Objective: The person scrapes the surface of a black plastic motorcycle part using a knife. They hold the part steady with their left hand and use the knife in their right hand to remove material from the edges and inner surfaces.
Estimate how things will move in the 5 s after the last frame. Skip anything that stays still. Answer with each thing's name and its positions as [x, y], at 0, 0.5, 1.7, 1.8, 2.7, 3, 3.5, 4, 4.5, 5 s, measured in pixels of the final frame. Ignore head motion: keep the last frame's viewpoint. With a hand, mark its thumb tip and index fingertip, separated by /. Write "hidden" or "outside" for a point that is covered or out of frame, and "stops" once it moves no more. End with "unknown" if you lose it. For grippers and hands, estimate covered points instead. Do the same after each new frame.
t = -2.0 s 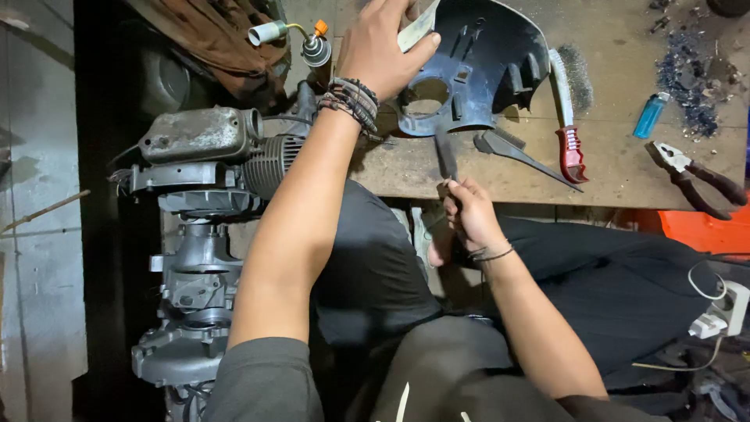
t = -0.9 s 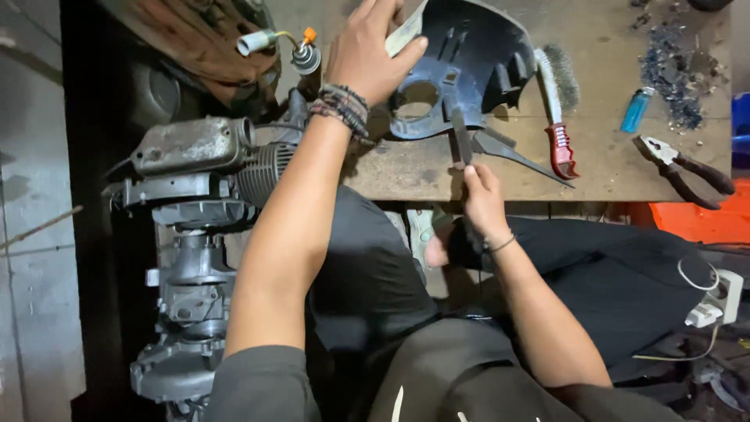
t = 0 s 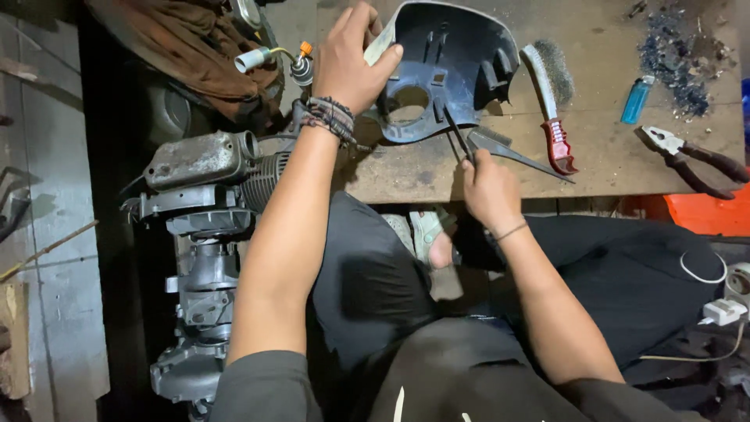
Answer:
right hand: [466, 163]/[476, 168] [468, 156]/[469, 170] [460, 160]/[459, 173] [466, 159]/[461, 167] [461, 162]/[467, 172] [464, 157]/[475, 168] [471, 148]/[478, 158] [473, 151]/[483, 169] [467, 162]/[469, 175] [468, 160]/[482, 165]

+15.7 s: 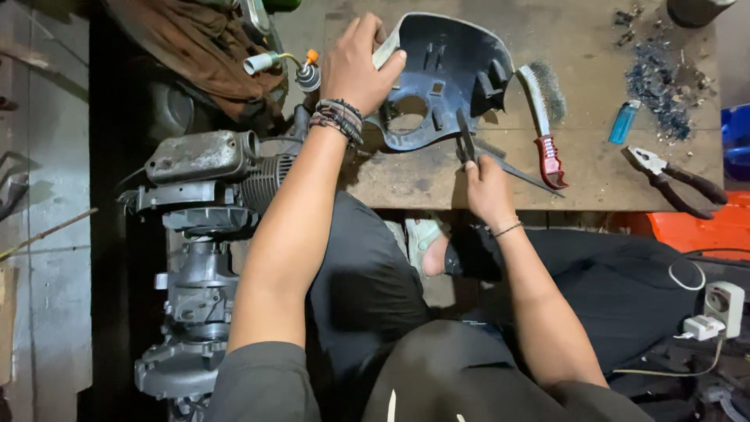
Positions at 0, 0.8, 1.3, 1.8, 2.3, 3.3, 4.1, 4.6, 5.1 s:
dark-bladed knife: [466, 140] [456, 144] [454, 148] [454, 140] [454, 141] [440, 156] [444, 142] [439, 153] [435, 163]
right hand: [470, 162]/[479, 178] [463, 166]/[467, 178] [463, 173]/[464, 184] [459, 160]/[462, 178] [461, 164]/[451, 175] [452, 177]/[463, 185] [454, 167]/[468, 173] [453, 173]/[464, 177] [454, 176]/[457, 189]

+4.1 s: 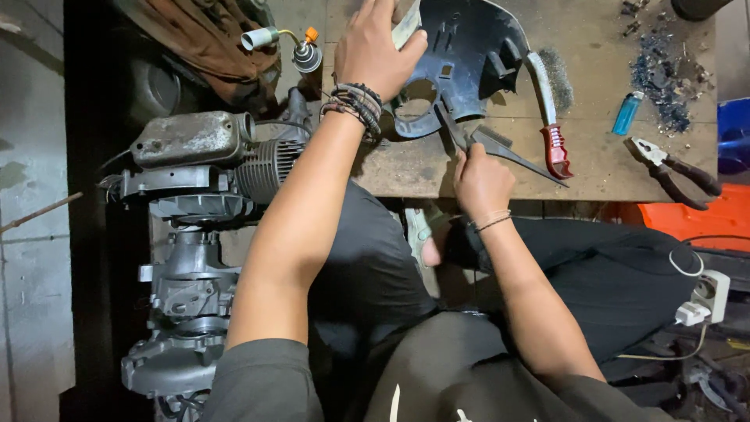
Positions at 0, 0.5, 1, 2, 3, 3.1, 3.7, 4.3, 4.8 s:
black plastic motorcycle cover: [458, 63] [460, 65] [460, 76] hidden [448, 49] [452, 49] [454, 49] [454, 49] [449, 55]
dark-bladed knife: [452, 129] [447, 141] [444, 151] [547, 123] [472, 126] [464, 121] [471, 119] [462, 113] [459, 117]
right hand: [462, 155]/[475, 161] [461, 161]/[472, 166] [463, 164]/[464, 178] [546, 117]/[555, 126] [505, 149]/[475, 126] [496, 147]/[471, 124] [499, 146]/[475, 129] [494, 140]/[467, 112] [484, 131]/[464, 120]

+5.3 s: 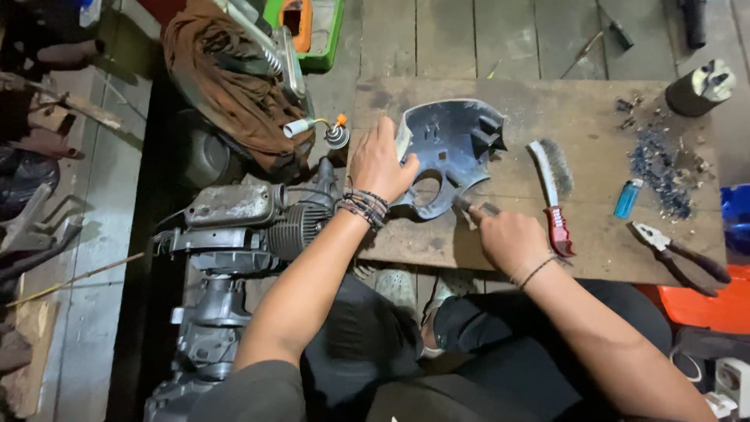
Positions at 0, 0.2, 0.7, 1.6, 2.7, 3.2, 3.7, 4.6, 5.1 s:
right hand: [489, 225]/[482, 225] [482, 224]/[476, 226] [483, 222]/[468, 215] [493, 230]/[473, 219] [481, 223]/[470, 221] [482, 226]/[484, 235] [482, 227]/[467, 222] [487, 232]/[476, 225] [479, 231]/[457, 216]

